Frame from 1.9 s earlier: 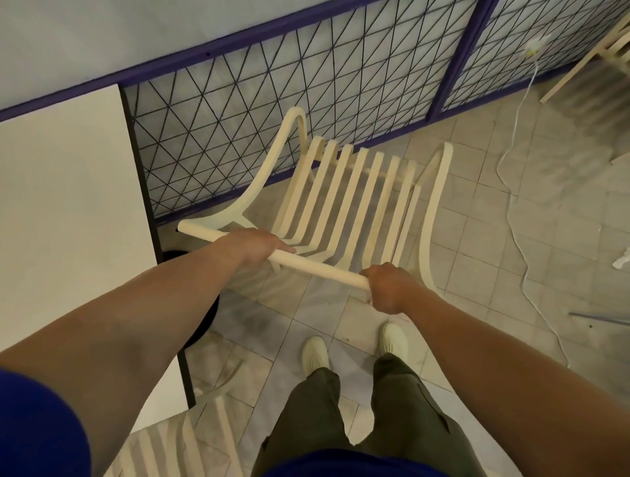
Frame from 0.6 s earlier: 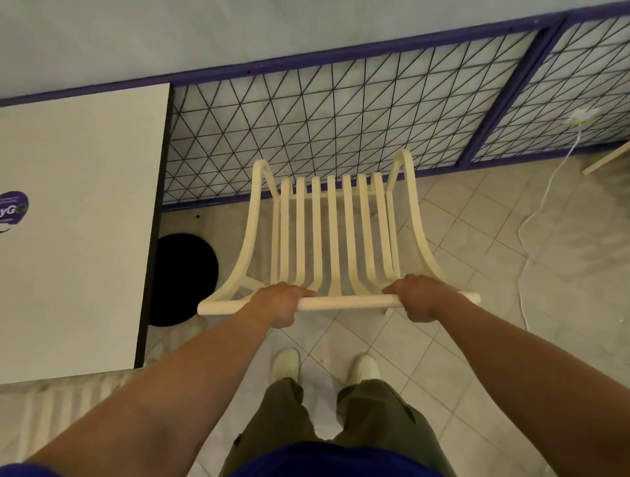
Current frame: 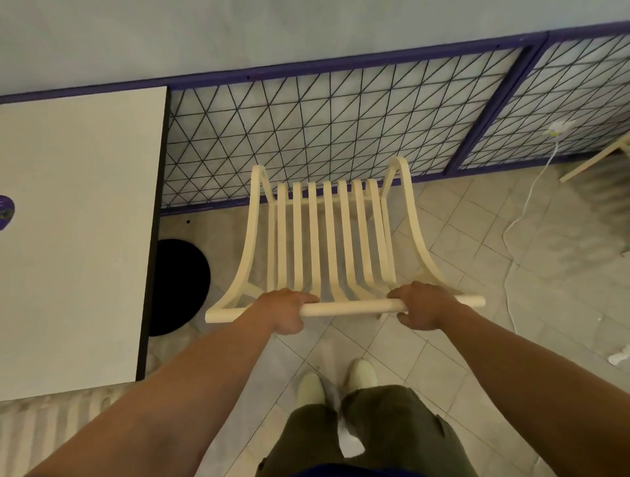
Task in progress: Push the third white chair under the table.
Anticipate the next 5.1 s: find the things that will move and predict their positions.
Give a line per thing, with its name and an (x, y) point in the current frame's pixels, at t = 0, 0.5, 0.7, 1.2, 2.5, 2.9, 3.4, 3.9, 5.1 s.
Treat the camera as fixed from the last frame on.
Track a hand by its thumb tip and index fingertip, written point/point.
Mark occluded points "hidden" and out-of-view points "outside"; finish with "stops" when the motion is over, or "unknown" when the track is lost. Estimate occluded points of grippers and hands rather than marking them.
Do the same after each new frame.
white slatted armchair: (333, 256) (336, 256) (339, 255) (339, 258) (340, 255) (332, 255) (343, 248) (354, 238) (360, 223)
left hand: (298, 319)/(319, 296) (286, 316)/(317, 295) (286, 315)/(318, 293) (297, 326)/(326, 299) (341, 332)/(349, 297) (343, 338)/(350, 298) (341, 339)/(347, 298) (374, 323)/(369, 281) (422, 271)/(396, 246)
right hand: (396, 315)/(386, 295) (420, 312)/(387, 292) (420, 312)/(386, 295) (430, 293)/(393, 284) (437, 272)/(406, 263) (438, 266)/(402, 261) (438, 266)/(404, 264) (446, 227)/(414, 236) (449, 182)/(417, 191)

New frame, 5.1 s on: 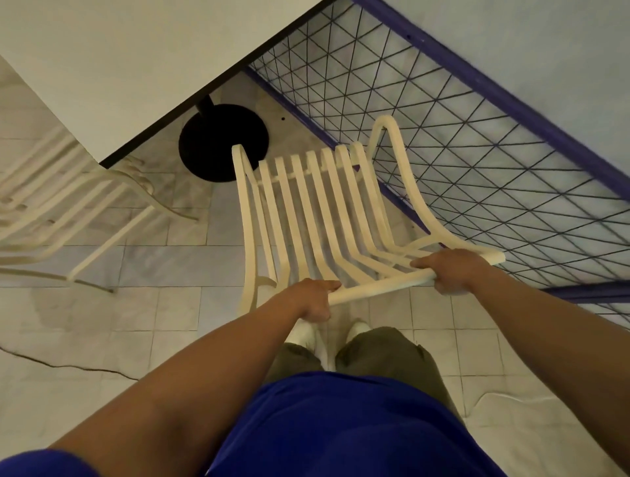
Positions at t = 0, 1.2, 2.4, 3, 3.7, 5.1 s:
white slatted armchair: (333, 231) (398, 205) (404, 194) (409, 197) (404, 201) (411, 181)
left hand: (326, 313)/(339, 278) (401, 287)/(406, 249) (426, 277)/(426, 238) (432, 282)/(430, 243) (444, 266)/(428, 242) (425, 262)/(417, 230)
right hand: (439, 284)/(409, 262) (501, 208)/(461, 213) (508, 183)/(470, 186) (514, 190)/(473, 190) (508, 194)/(476, 191) (506, 172)/(468, 177)

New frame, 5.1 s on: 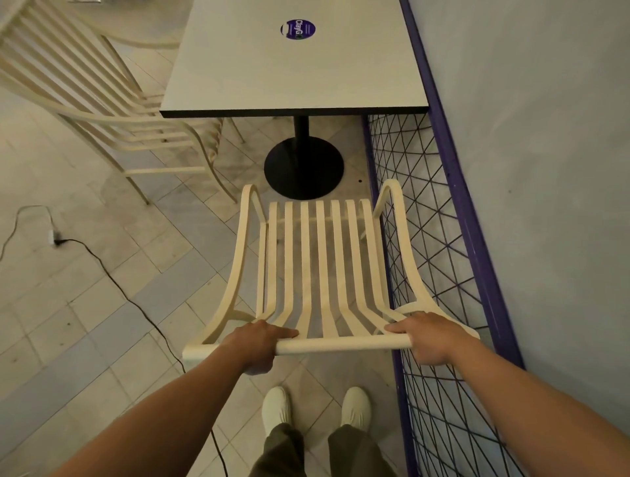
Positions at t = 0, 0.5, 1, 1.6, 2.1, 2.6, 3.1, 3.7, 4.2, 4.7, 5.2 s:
white slatted armchair: (325, 280) (324, 259) (322, 245) (323, 233) (332, 213) (324, 204) (325, 193) (324, 189) (329, 201) (329, 196) (329, 195)
left hand: (272, 356)/(297, 326) (269, 324)/(297, 300) (277, 303)/(290, 280) (276, 288)/(288, 277) (281, 261)/(294, 251) (276, 252)/(289, 239) (275, 240)/(289, 227) (276, 234)/(290, 222) (282, 250)/(296, 237) (283, 244)/(297, 231) (282, 246)/(304, 230)
right hand: (413, 348)/(382, 323) (410, 316)/(378, 297) (408, 300)/(381, 285) (413, 284)/(384, 267) (413, 259)/(386, 247) (406, 247)/(379, 240) (403, 235)/(377, 224) (403, 230)/(379, 220) (411, 244)/(385, 234) (410, 240)/(386, 227) (417, 237)/(385, 222)

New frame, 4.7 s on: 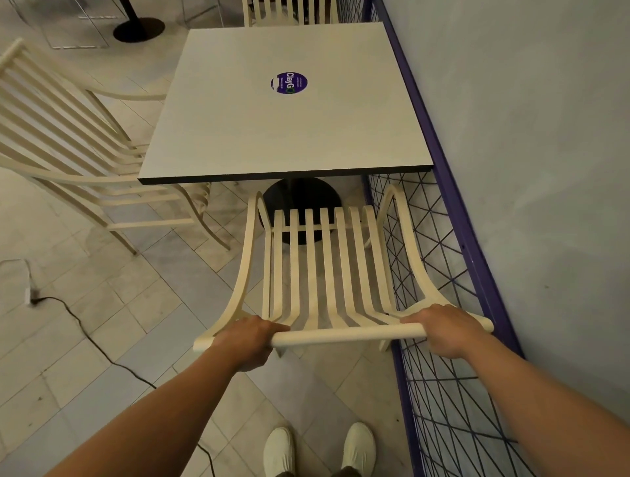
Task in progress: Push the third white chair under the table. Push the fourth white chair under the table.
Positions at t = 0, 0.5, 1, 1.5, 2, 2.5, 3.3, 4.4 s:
white slatted armchair: (329, 281) (328, 280) (331, 290) (330, 277) (333, 280) (336, 280) outside outside
left hand: (276, 344)/(292, 324) (274, 348)/(300, 322) (274, 360)/(306, 332) (274, 342)/(304, 316) (276, 344)/(304, 317) (272, 347)/(303, 320) (282, 333)/(274, 308) outside
right hand: (427, 338)/(397, 318) (435, 335)/(396, 312) (438, 349)/(399, 327) (434, 331)/(396, 314) (434, 335)/(399, 316) (436, 334)/(400, 317) (332, 325)/(332, 306) outside/(10, 223)

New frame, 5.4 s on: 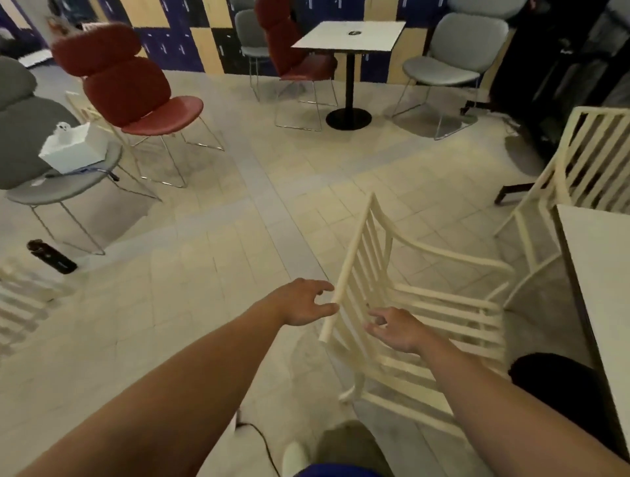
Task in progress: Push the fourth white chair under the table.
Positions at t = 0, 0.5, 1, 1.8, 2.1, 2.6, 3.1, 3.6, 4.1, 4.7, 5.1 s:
white slatted armchair: (408, 320) (408, 320) (408, 320) (407, 314) (407, 314) (410, 305) (426, 301) (443, 305) (451, 299) (456, 299) (464, 299)
left hand: (339, 305)/(332, 286) (357, 240)/(365, 230) (376, 237)/(390, 238) (352, 239)/(367, 252) (361, 234)/(367, 254) (368, 227)/(375, 248) (385, 225)/(393, 246) (403, 229)/(414, 251) (407, 227)/(419, 250) (415, 225)/(426, 251) (421, 228)/(434, 254)
right hand: (360, 325)/(368, 312) (355, 263)/(367, 265) (365, 238)/(383, 257) (339, 288)/(356, 286) (341, 292)/(360, 281) (348, 288)/(367, 277) (368, 285)/(387, 275) (386, 294)/(407, 285) (394, 292)/(414, 282) (399, 304)/(420, 291) (408, 307)/(427, 295)

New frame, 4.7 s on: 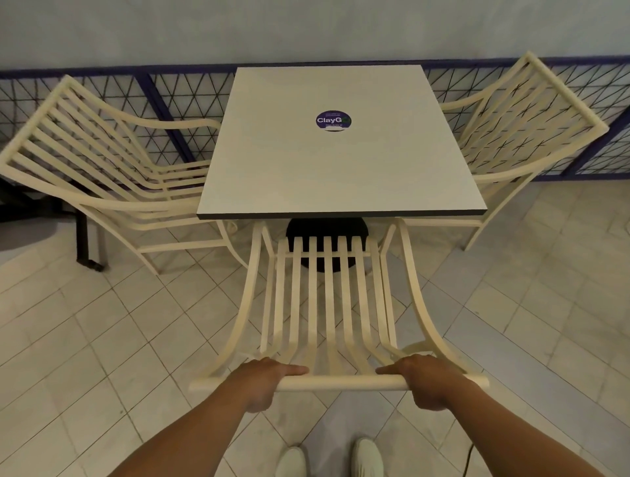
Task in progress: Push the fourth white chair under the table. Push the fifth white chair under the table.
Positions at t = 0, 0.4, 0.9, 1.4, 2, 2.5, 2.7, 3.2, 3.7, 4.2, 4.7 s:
white slatted armchair: (330, 317) (331, 308) (332, 308) (335, 313) (336, 302) (335, 302) (335, 303) (335, 304) (316, 288) stops
left hand: (264, 387)/(309, 363) (267, 375)/(310, 350) (267, 374)/(313, 351) (269, 381)/(316, 358) (278, 367)/(314, 341) (275, 362)/(316, 342) (276, 366)/(317, 346) (304, 379)/(312, 345) (327, 386)/(318, 347) (212, 458)/(191, 415) outside
right hand: (412, 389)/(374, 363) (412, 375)/(376, 352) (412, 372)/(378, 350) (418, 384)/(381, 360) (409, 370)/(382, 335) (402, 367)/(369, 343) (403, 369)/(370, 346) (392, 372)/(373, 344) (365, 381)/(358, 345) (238, 431)/(230, 387) outside

